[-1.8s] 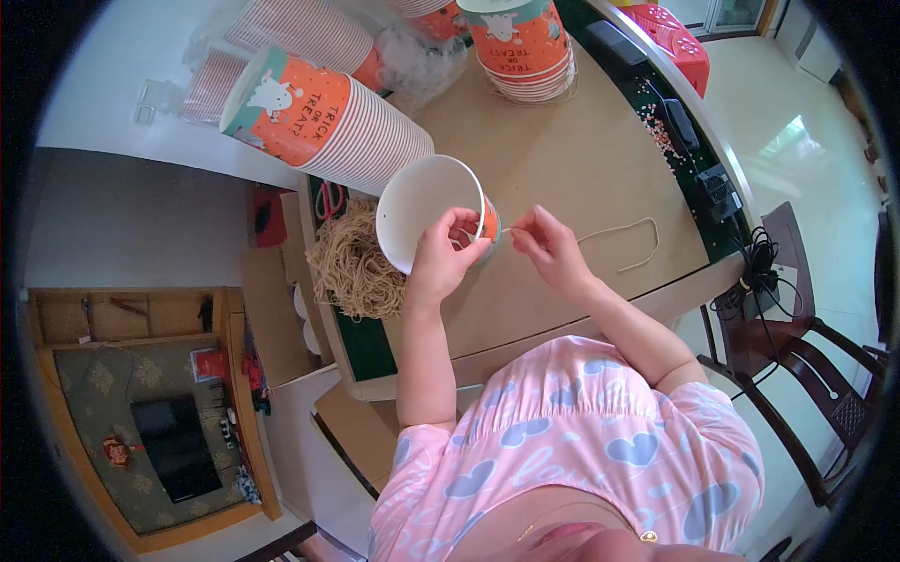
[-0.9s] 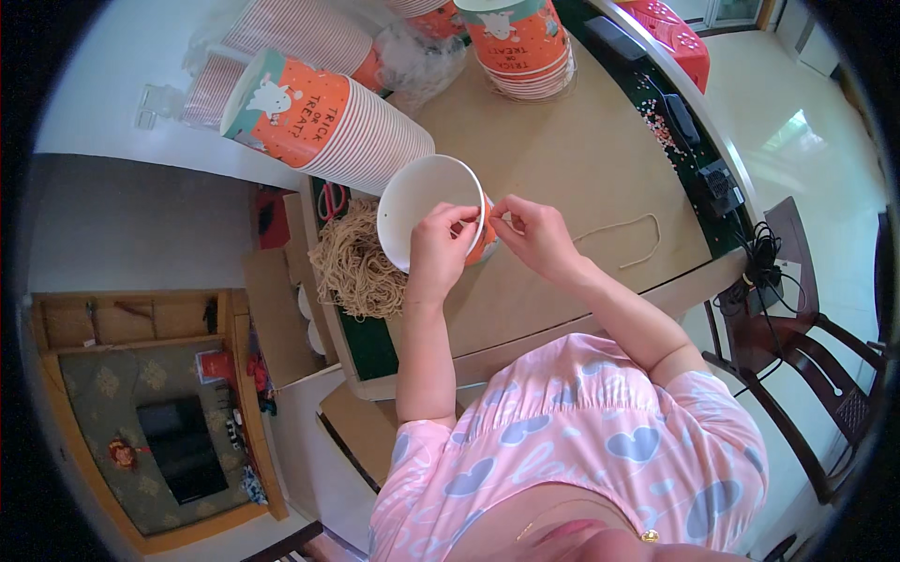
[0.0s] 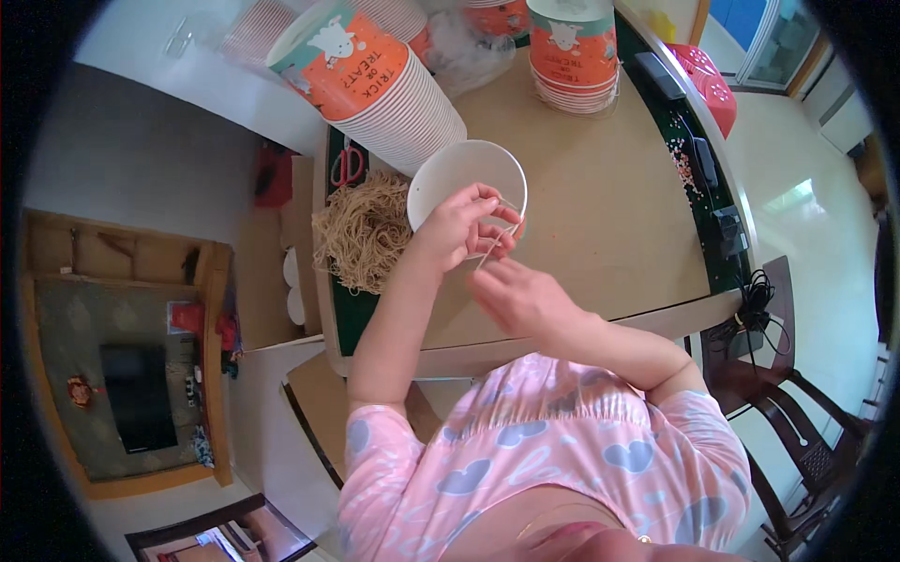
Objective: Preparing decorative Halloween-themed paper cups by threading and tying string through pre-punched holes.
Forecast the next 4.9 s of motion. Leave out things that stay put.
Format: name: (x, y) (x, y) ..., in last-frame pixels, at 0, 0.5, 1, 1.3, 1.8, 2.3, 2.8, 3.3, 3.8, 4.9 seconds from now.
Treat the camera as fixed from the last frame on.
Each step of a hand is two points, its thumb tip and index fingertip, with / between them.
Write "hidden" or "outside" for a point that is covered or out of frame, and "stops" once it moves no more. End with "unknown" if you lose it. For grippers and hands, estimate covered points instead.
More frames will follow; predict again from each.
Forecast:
orange Halloween paper cup with white interior: (467, 194) (461, 203) (467, 205) (461, 209) (462, 215) (462, 220) stops
length of tan twine: (498, 240) (500, 220) (510, 237) (507, 235) (510, 226) (516, 226) (512, 229) (497, 248) (495, 239) (500, 236)
left hand: (490, 197)/(496, 198) (483, 211)/(483, 212) (496, 230)/(498, 229) (500, 227)/(502, 227) (509, 238)/(504, 227) (515, 237)/(512, 244) (512, 238)/(508, 243) (486, 263)/(496, 251) (491, 236)/(492, 243) (494, 237)/(498, 236)
right hand: (485, 299)/(483, 287) (572, 228)/(565, 212) (653, 165)/(660, 143) (571, 187)/(562, 169) (512, 228)/(513, 221) (520, 215)/(511, 198) (511, 220)/(515, 216) (500, 236)/(509, 232) (501, 240)/(505, 234) (508, 235)/(511, 231)

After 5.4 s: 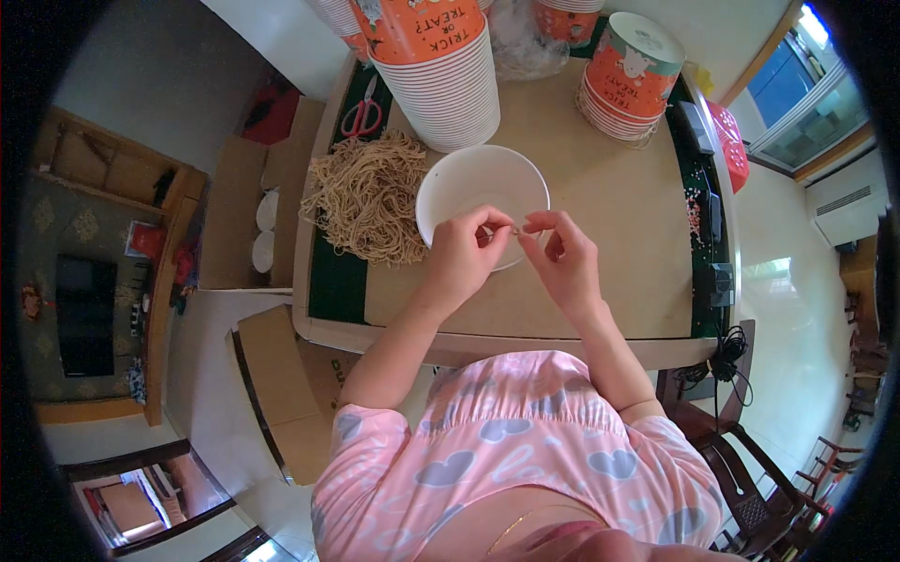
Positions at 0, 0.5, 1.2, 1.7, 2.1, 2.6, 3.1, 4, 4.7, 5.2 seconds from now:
orange Halloween paper cup with white interior: (482, 205) (485, 206) (486, 205) (482, 207) (479, 213) (479, 216) (479, 215) (478, 211) (532, 205) (530, 205)
length of tan twine: (515, 232) (507, 236) (506, 238) (504, 230) (504, 227) (502, 230) (523, 239) (541, 234) (447, 190) (486, 273)
left hand: (510, 231)/(509, 228) (499, 234)/(498, 229) (503, 237)/(504, 223) (496, 226)/(495, 226) (498, 227)/(497, 227) (493, 223)/(488, 220) (516, 241)/(509, 244) (537, 233)/(541, 242) (416, 207)/(430, 211) (454, 258)/(465, 255)
right hand: (524, 239)/(533, 227) (515, 241)/(521, 232) (520, 238)/(525, 232) (513, 236)/(518, 231) (512, 234)/(517, 230) (512, 239)/(518, 234) (528, 245)/(531, 239) (529, 249)/(543, 217) (538, 146)/(531, 133) (540, 306)/(531, 294)

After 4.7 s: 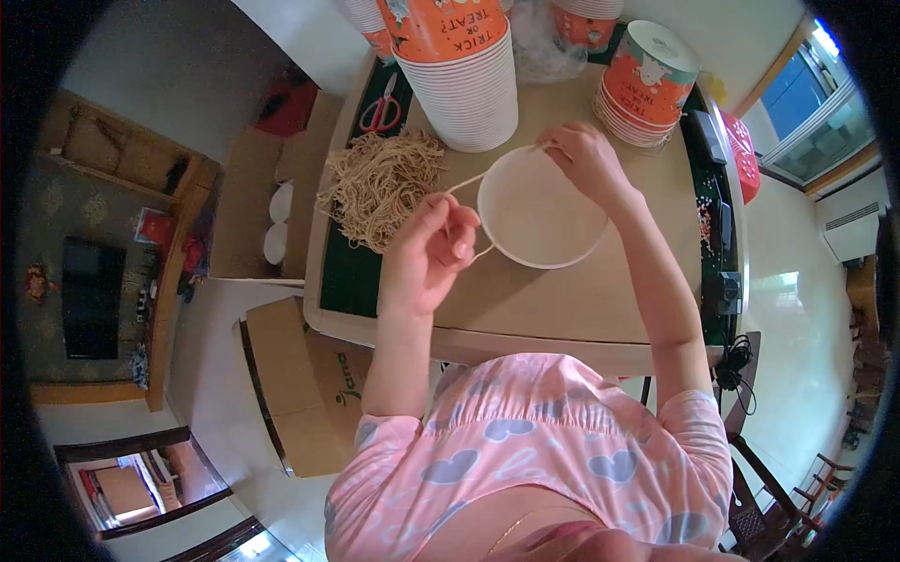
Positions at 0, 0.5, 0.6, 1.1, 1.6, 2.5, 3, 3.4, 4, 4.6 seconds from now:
orange Halloween paper cup with white interior: (543, 205) (541, 205) (541, 205) (539, 196) (543, 179) (539, 181) (543, 180) (541, 181) (541, 180) (531, 180)
length of tan twine: (461, 187) (497, 270) (503, 279) (555, 269) (549, 266) (555, 254) (559, 266) (557, 256) (544, 260) (540, 246)
left hand: (431, 203)/(445, 207) (466, 254)/(477, 251) (474, 271)/(482, 270) (539, 263)/(550, 244) (543, 248)/(555, 221) (557, 272)/(555, 269) (554, 261)/(570, 239) (553, 280)/(559, 271) (552, 232)/(560, 223) (539, 225)/(552, 221)
right hand: (550, 148)/(543, 135) (549, 305)/(540, 293) (577, 285)/(567, 275) (599, 270)/(602, 261) (580, 270)/(587, 231) (563, 273)/(566, 272) (566, 266)/(567, 268) (561, 278)/(563, 279) (534, 315)/(535, 314) (556, 236)/(555, 236)

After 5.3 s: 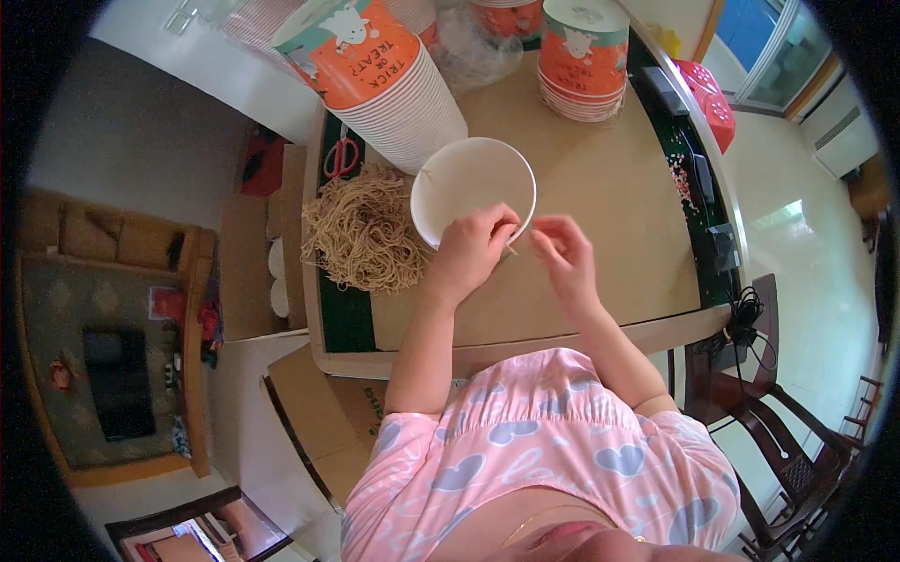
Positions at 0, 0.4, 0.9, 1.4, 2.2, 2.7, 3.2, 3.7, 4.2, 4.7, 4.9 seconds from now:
orange Halloween paper cup with white interior: (474, 195) (473, 197) (472, 228) (455, 233) (455, 233) (455, 233) (455, 233) (449, 241) (450, 237) stops
length of tan twine: (509, 247) (513, 234) (494, 215) (529, 247) (531, 253) (518, 253) (508, 259) (509, 254) (511, 260) (521, 260) (519, 254)
left hand: (512, 229)/(511, 223) (505, 224)/(503, 216) (462, 221)/(455, 214) (530, 251)/(520, 232) (524, 247)/(518, 246) (518, 262)/(508, 253) (499, 268)/(495, 255) (493, 241)/(491, 241) (492, 269)/(503, 269) (503, 270)/(506, 263) (509, 264)/(502, 256)
right hand: (536, 231)/(537, 226) (527, 223)/(526, 214) (533, 230)/(535, 230) (533, 232)/(534, 232) (536, 236)/(539, 233) (536, 236)/(537, 230) (528, 240)/(527, 239) (526, 250)/(525, 250) (525, 240)/(524, 240) (522, 243)/(524, 242) (520, 248)/(524, 243)

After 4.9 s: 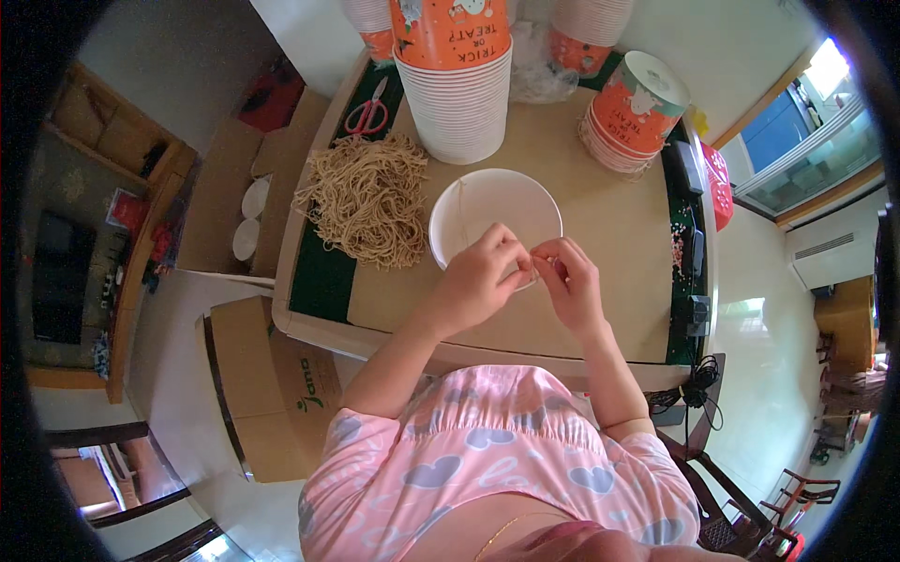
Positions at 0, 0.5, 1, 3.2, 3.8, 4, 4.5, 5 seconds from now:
length of tan twine: (534, 267) (526, 257) (527, 255) (512, 252) (514, 255) (514, 255) (517, 252) (541, 247)
left hand: (525, 274)/(520, 264) (523, 251)/(525, 260) (517, 254)/(516, 252) (506, 252)/(504, 247) (506, 250)/(503, 247) (505, 248)/(501, 245) (506, 245)/(500, 240) (525, 241)/(521, 247)
right hand: (535, 262)/(539, 258) (532, 261)/(535, 256) (533, 260)/(533, 248) (517, 262)/(521, 254) (516, 263)/(522, 257) (517, 263)/(522, 259) (519, 261)/(523, 255) (549, 259)/(552, 252)

